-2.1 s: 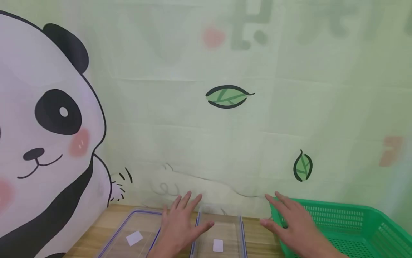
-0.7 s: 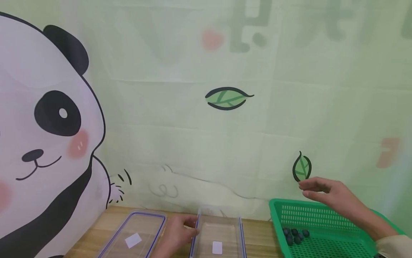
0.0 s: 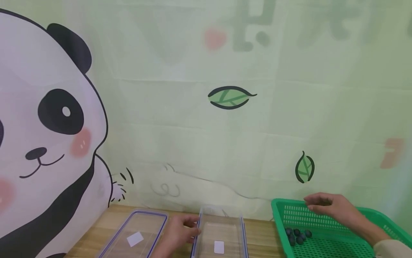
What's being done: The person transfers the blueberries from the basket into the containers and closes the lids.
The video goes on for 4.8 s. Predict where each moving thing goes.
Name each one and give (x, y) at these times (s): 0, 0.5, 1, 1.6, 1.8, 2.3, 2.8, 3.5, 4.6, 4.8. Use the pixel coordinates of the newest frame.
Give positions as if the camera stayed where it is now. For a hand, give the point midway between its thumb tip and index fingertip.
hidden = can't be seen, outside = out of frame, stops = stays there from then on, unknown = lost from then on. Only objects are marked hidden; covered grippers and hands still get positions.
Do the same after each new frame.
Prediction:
dark blueberry: (308, 234) (308, 234) (308, 234) (308, 234) (308, 233) (307, 233) (300, 216) (288, 190) (223, 223) (216, 232)
right hand: (295, 196) (296, 206) (296, 217) (296, 224) stops

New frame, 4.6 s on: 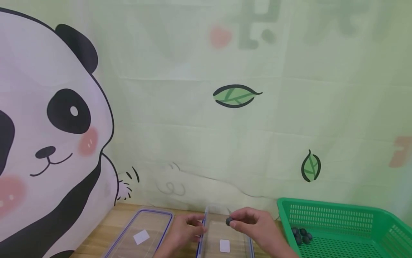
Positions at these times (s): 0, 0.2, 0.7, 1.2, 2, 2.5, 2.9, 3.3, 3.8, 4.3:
dark blueberry: (229, 221) (222, 230) (209, 252) (209, 256) hidden hidden hidden hidden hidden hidden
right hand: (226, 213) (220, 220) (208, 240) (207, 245) (216, 224) (244, 199) (268, 187) (284, 188) (292, 203) (296, 219)

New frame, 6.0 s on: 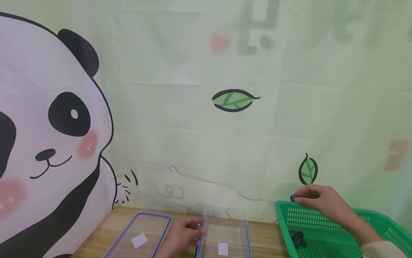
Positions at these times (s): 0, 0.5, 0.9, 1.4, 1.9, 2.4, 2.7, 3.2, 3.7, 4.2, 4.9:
dark blueberry: (294, 198) (278, 195) (258, 206) (240, 219) (220, 243) (213, 256) (212, 257) hidden hidden hidden hidden
right hand: (285, 194) (270, 191) (253, 199) (236, 212) (219, 232) (212, 245) (212, 249) (213, 246) (227, 222) (262, 196) (285, 197)

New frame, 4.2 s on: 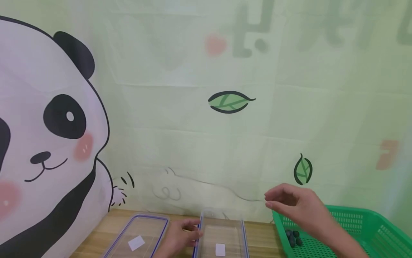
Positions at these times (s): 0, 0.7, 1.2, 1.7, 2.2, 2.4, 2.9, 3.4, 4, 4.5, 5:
dark blueberry: (299, 242) (299, 242) (299, 242) (299, 242) (299, 241) (299, 241) (296, 233) (290, 209) (287, 195) (275, 203) (249, 216)
right hand: (258, 196) (281, 197) (287, 207) (289, 223) (288, 231) (289, 231) (286, 221) (283, 204) (280, 191) (268, 197) (244, 210)

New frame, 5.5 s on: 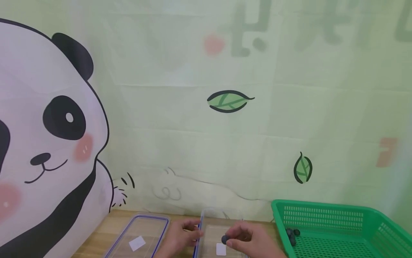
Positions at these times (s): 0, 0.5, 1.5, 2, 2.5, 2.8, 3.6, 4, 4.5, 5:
dark blueberry: (225, 239) (217, 256) hidden hidden hidden hidden hidden hidden hidden hidden
right hand: (223, 230) (215, 247) (221, 235) (246, 206) (273, 188) (281, 189) (286, 205) (288, 214) (287, 221) (288, 227)

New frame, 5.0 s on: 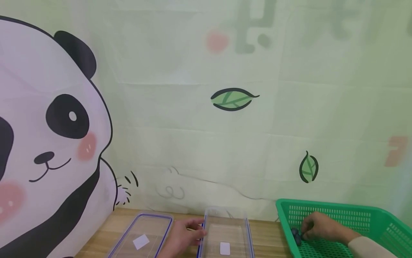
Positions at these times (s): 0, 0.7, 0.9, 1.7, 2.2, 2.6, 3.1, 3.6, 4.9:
dark blueberry: (303, 237) (296, 207) (292, 200) (256, 214) (232, 241) (227, 257) hidden hidden (234, 251)
right hand: (293, 227) (287, 201) (283, 195) (251, 207) (229, 230) (225, 246) (224, 250) (228, 238) (284, 201)

